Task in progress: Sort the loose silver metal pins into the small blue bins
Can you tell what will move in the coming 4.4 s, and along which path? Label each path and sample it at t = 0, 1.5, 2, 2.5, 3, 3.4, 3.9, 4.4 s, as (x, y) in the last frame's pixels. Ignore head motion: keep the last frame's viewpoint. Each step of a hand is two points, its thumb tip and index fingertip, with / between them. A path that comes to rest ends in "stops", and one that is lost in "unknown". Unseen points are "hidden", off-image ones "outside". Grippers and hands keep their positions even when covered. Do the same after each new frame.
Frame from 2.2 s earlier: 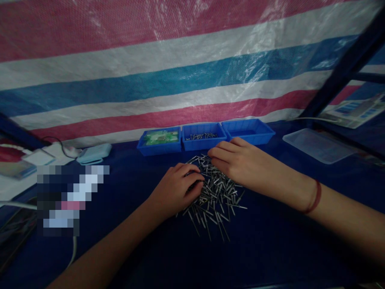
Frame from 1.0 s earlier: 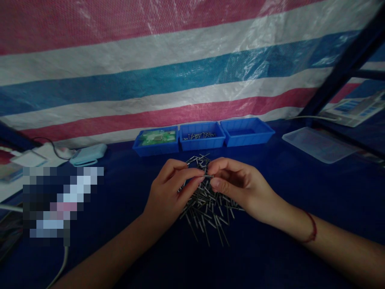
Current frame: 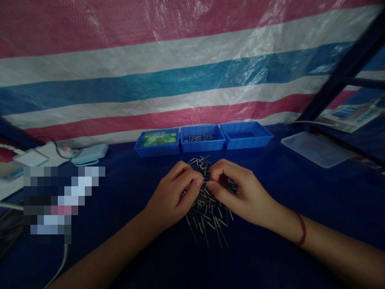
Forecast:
silver metal pin: hidden hidden hidden (213, 169) (215, 167) (215, 166) (215, 171) (213, 160)
left hand: (199, 180)/(204, 184) (208, 171)/(212, 173) (214, 173)/(213, 172) (210, 172)/(213, 172) (214, 172)/(219, 169) (211, 170)/(214, 165) (214, 171)/(213, 168) (204, 164)/(206, 158)
right hand: (210, 183)/(215, 189) (223, 169)/(216, 171) (224, 169)/(215, 170) (218, 173)/(213, 170) (219, 168)/(215, 166) (219, 167)/(216, 164) (217, 174)/(214, 171) (219, 155)/(219, 162)

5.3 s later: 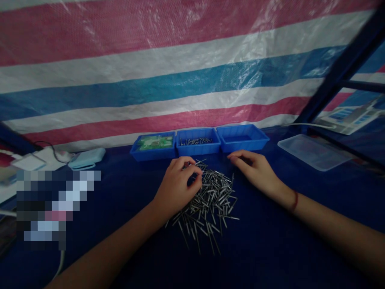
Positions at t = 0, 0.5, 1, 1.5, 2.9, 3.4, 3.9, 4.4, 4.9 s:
silver metal pin: hidden hidden hidden (217, 171) (220, 174) (224, 178) (205, 150) (191, 142) hidden
left hand: (198, 175)/(201, 175) (206, 177)/(204, 174) (202, 176)/(202, 177) (194, 173)/(198, 171) (212, 175)/(216, 172) (214, 181)/(220, 181) (190, 182)/(194, 168) (182, 183)/(187, 175) (181, 188)/(187, 187)
right hand: (230, 158)/(226, 159) (229, 159)/(224, 161) (227, 161)/(223, 163) (223, 173)/(217, 174) (225, 178)/(225, 176) (225, 181)/(223, 179) (211, 151)/(212, 157) (196, 143)/(201, 150) (220, 169)/(221, 175)

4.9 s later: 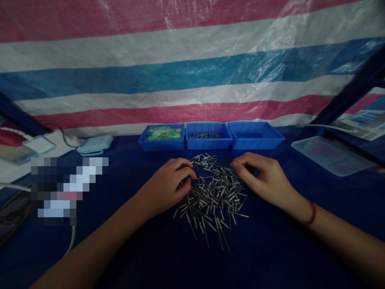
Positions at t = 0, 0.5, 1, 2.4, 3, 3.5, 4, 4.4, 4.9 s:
silver metal pin: hidden hidden hidden (218, 186) (218, 186) (219, 191) (217, 144) hidden hidden
left hand: (190, 180)/(196, 180) (213, 198)/(215, 192) (205, 191)/(207, 191) (213, 185)/(214, 185) (210, 186)/(213, 184) (210, 188)/(218, 189) (200, 175)/(203, 166) (196, 179)/(196, 164) (201, 185)/(202, 166)
right hand: (233, 164)/(233, 171) (226, 190)/(217, 190) (215, 191)/(213, 193) (221, 186)/(217, 190) (224, 189)/(219, 185) (222, 195)/(219, 191) (222, 145)/(223, 149) (220, 147)/(218, 146) (231, 166)/(224, 165)

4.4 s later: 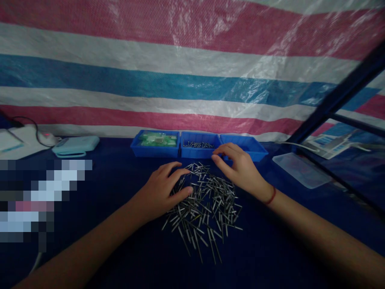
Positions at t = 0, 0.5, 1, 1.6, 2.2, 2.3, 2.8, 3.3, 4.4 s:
silver metal pin: hidden hidden hidden hidden (209, 175) (209, 174) (206, 188) (208, 189) (209, 195)
left hand: (190, 188)/(190, 173) (195, 195)/(195, 175) (196, 193)/(197, 175) (198, 193)/(195, 170) (197, 192)/(196, 170) (198, 191)/(197, 170) (201, 190)/(201, 191) (200, 190)/(202, 187) (201, 194)/(206, 196)
right hand: (214, 157)/(212, 156) (223, 176)/(217, 175) (213, 180)/(206, 178) (216, 178)/(209, 179) (214, 177)/(210, 178) (215, 177)/(211, 178) (210, 191)/(204, 190) (212, 192)/(210, 189) (214, 198)/(214, 198)

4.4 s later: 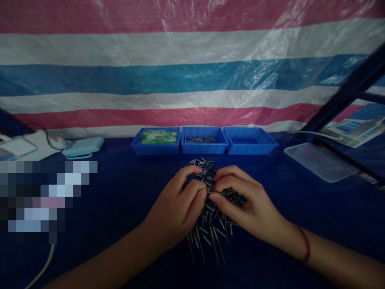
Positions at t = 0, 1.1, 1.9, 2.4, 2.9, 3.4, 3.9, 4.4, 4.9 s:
left hand: (200, 192)/(207, 194) (191, 180)/(195, 172) (193, 196)/(197, 191) (199, 188)/(203, 186) (199, 185)/(199, 184) (205, 188)/(205, 187) (202, 191)/(202, 191) (200, 176)/(202, 176) (210, 186)/(214, 181)
right hand: (214, 197)/(214, 197) (229, 169)/(221, 171) (227, 183)/(216, 189) (215, 191)/(209, 184) (216, 189)/(210, 187) (215, 189)/(212, 190) (215, 189)/(210, 190) (211, 188)/(207, 183) (219, 180)/(216, 180)

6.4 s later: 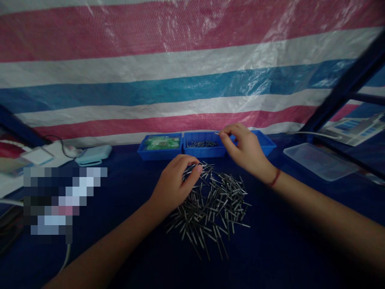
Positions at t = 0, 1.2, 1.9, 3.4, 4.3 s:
left hand: (199, 168)/(201, 165) (216, 186)/(217, 186) (212, 184)/(210, 183) (217, 181)/(220, 181) (216, 183)/(221, 178)
right hand: (221, 135)/(218, 139) (225, 174)/(218, 174) (219, 186)/(217, 188) (222, 177)/(221, 180) (222, 183)/(218, 180)

